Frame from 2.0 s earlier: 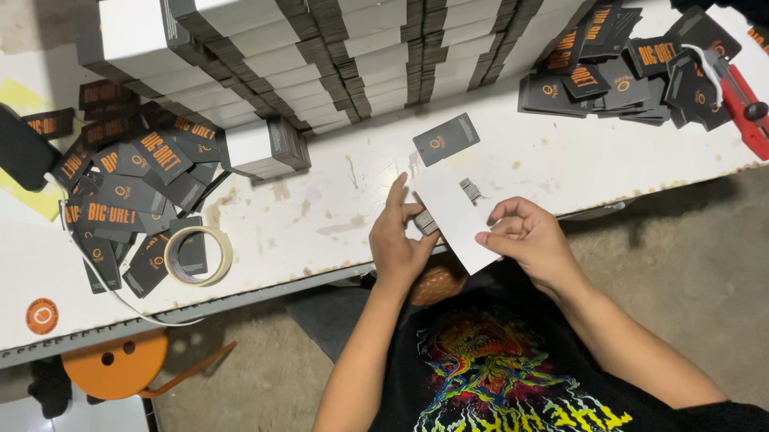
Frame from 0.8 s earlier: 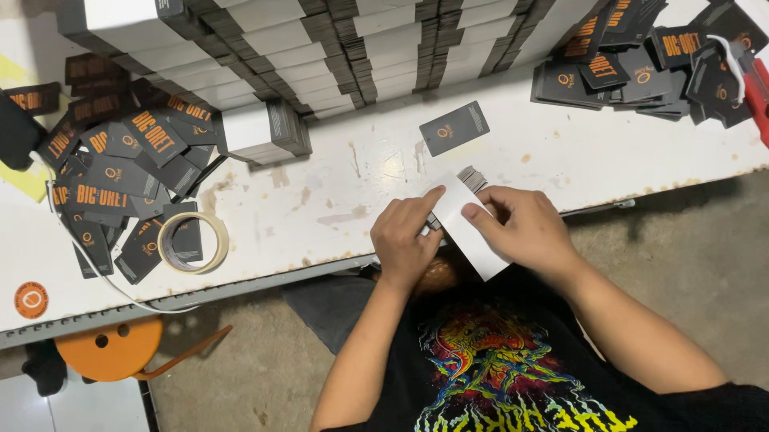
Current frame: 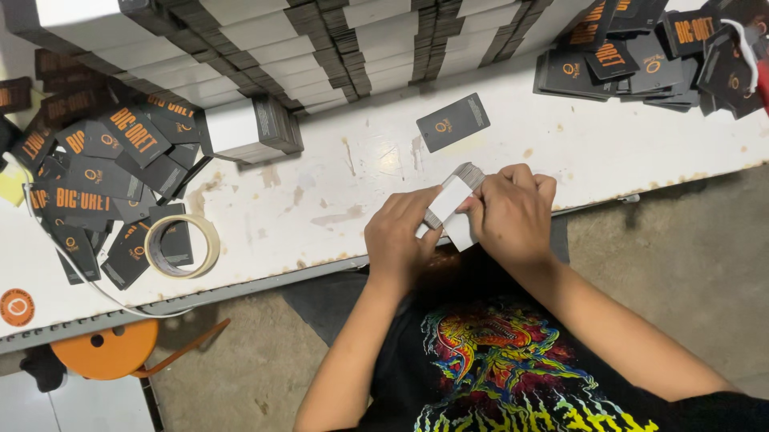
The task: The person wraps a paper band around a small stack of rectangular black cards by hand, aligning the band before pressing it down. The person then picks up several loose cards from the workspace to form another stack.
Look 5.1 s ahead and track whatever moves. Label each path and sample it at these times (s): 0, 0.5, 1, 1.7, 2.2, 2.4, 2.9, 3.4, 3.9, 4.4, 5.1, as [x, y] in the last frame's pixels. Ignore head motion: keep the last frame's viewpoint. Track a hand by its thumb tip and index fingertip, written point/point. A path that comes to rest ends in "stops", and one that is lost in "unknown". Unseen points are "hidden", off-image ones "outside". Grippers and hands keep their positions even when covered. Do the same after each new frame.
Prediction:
small stack of black cards: [451, 199] [457, 189] [439, 178] [467, 263] [494, 306] [501, 311] [479, 258] [464, 215] [453, 208] [449, 197] [456, 210]
white paper band: [453, 206] [456, 203] [448, 193] [467, 281] [491, 287] [497, 295] [490, 273] [460, 239] [449, 227] [445, 215] [443, 212]
left hand: [440, 217]/[442, 191] [463, 204]/[430, 210] [441, 201]/[420, 190] [466, 291]/[466, 256] [470, 282]/[490, 276] [486, 290]/[497, 288] [479, 288]/[485, 280] [449, 234]/[455, 230] [441, 221]/[438, 193] [446, 208]/[431, 184] [456, 235]/[437, 191]
right hand: [457, 198]/[482, 202] [455, 202]/[480, 195] [493, 218]/[507, 186] [478, 265]/[490, 258] [507, 273]/[495, 276] [512, 274]/[493, 277] [493, 281]/[484, 181] [462, 225]/[471, 146] [456, 219]/[456, 154] [452, 219]/[473, 129] [456, 225]/[471, 162]

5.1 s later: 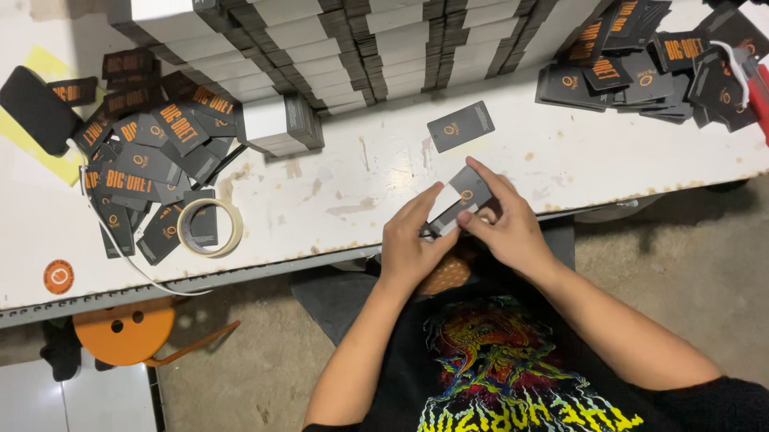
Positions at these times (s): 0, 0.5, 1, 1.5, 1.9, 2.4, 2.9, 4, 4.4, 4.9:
white paper band: [446, 203] [463, 197] [464, 220] [470, 232] [475, 233] [469, 224] [456, 198] [457, 204] [455, 205] [463, 198]
left hand: [458, 225]/[441, 183] [468, 219]/[458, 179] [477, 233]/[458, 179] [473, 229]/[450, 179] [461, 231]/[456, 170] [451, 224]/[450, 176] [463, 235]/[454, 193] [468, 216]/[459, 193] [467, 214]/[459, 196] [461, 219]/[456, 204]
right hand: [457, 215]/[473, 159] [484, 195]/[478, 170] [472, 227]/[460, 194] [483, 234]/[489, 232] [483, 233]/[491, 232] [481, 229]/[482, 228] [471, 214]/[479, 214] [462, 204]/[457, 193] [461, 201]/[454, 193] [472, 203]/[470, 175]

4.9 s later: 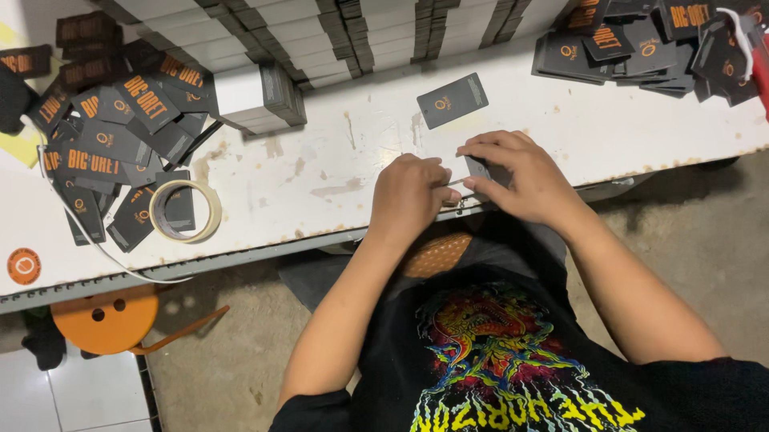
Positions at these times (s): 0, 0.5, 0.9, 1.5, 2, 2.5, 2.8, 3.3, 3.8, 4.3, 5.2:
small stack of black cards: [457, 180] [460, 187] [454, 180] [451, 187] [455, 185] [429, 190] [436, 189] [444, 185] [443, 186] [442, 181] [439, 189]
white paper band: [455, 175] [459, 187] [454, 184] [450, 187] [451, 185] [429, 185] [435, 183] [440, 179] [441, 186] [440, 184] [439, 191]
left hand: [454, 198]/[448, 182] [432, 208]/[439, 183] [441, 201]/[435, 183] [450, 203]/[445, 174] [450, 201]/[441, 179] [435, 192]/[439, 187] [436, 190]/[434, 181] [445, 190]/[428, 166] [432, 189]/[434, 168] [476, 217]/[433, 163] [425, 196]/[432, 174]
right hand: [465, 180]/[463, 150] [461, 201]/[462, 162] [459, 165]/[454, 164] [465, 164]/[458, 172] [458, 216]/[459, 204] [456, 211]/[449, 210] [454, 202]/[454, 206] [444, 202]/[453, 202] [443, 201]/[455, 187] [446, 196]/[476, 172] [526, 65]/[517, 57]

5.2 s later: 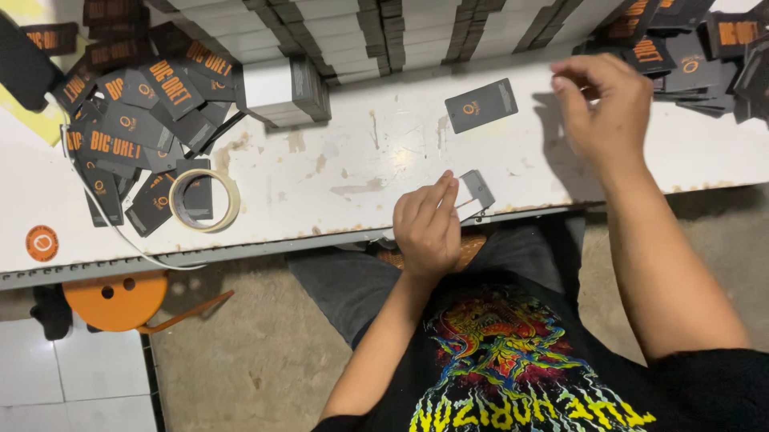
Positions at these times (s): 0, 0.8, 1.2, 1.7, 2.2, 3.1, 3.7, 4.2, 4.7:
small stack of black cards: [463, 198] [448, 195] [446, 198] [448, 198] [456, 197] stops
white paper band: [463, 200] [446, 196] [445, 199] [447, 200] [455, 197] stops
left hand: [447, 205]/[456, 183] [431, 206]/[428, 187] [443, 216]/[438, 190] [437, 208]/[444, 196] [443, 209]/[446, 198] stops
right hand: [562, 78]/[553, 68] [450, 205]/[449, 190] [453, 199]/[456, 196] [451, 194]/[455, 197] [466, 182]/[462, 185] [513, 126]/[514, 119] [508, 121]/[507, 117] [511, 117]/[513, 116] [517, 113]/[517, 118]

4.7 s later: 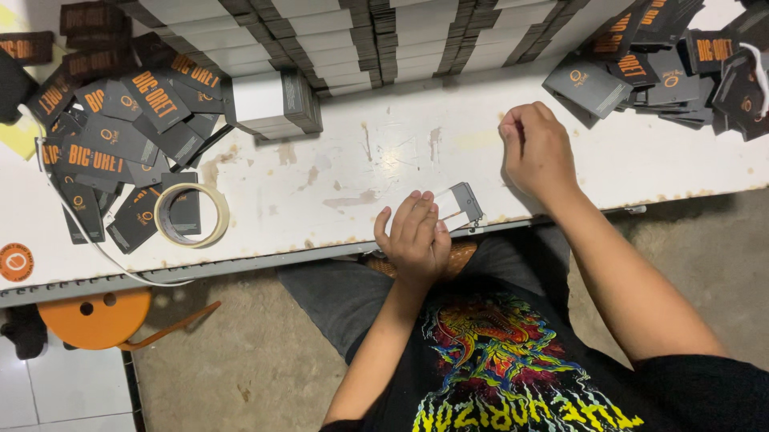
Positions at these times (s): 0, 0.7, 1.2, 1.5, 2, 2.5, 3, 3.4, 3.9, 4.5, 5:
strip of masking tape: [476, 140] [476, 140] [476, 140] [476, 140] [476, 140] [474, 139] [504, 152] [446, 222] [444, 209] stops
left hand: [440, 223]/[439, 211] [439, 222]/[439, 210] [438, 222]/[439, 211] [438, 223]/[438, 210] [439, 223]/[439, 210] [439, 222]/[438, 209] [438, 220]/[438, 208] [439, 219]/[439, 207] [437, 222]/[437, 209] [439, 224]/[441, 209] [461, 229]/[457, 205]
right hand: [510, 124]/[509, 128] [514, 137]/[500, 137] [502, 127]/[500, 130] [501, 124]/[507, 136] [497, 127]/[501, 131] [493, 129]/[495, 130] [502, 147]/[508, 153] [447, 220]/[452, 213] [446, 209]/[450, 164] [447, 217]/[447, 172] [516, 174]/[499, 168]

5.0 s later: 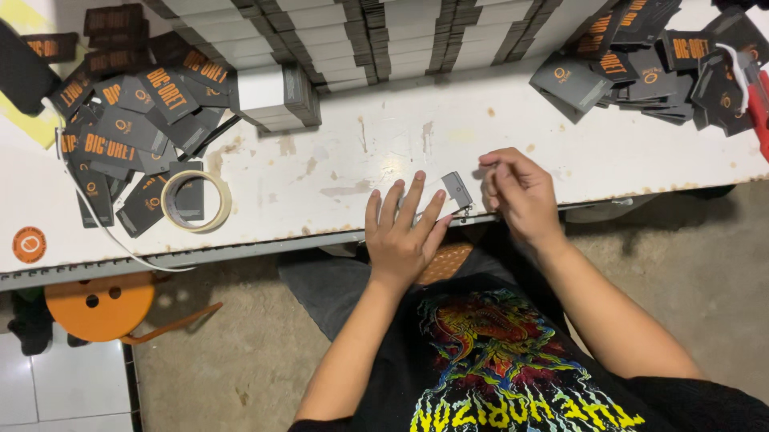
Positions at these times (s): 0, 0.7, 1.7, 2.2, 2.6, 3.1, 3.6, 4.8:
small stack of black cards: [439, 200] [408, 185] stops
white paper band: [437, 200] [406, 186] stops
strip of masking tape: [431, 199] [403, 183] stops
left hand: [450, 216]/[445, 192] [423, 213]/[378, 179] [408, 208]/[406, 197] [407, 209]/[407, 197] [408, 209]/[405, 197] [406, 210]/[404, 198] stops
right hand: [501, 164]/[486, 159] [474, 129]/[473, 120] [473, 125]/[473, 128] [475, 123]/[476, 124] [479, 124]/[480, 129] [476, 122]/[476, 128] [485, 120]/[484, 120] [481, 123]/[483, 123]

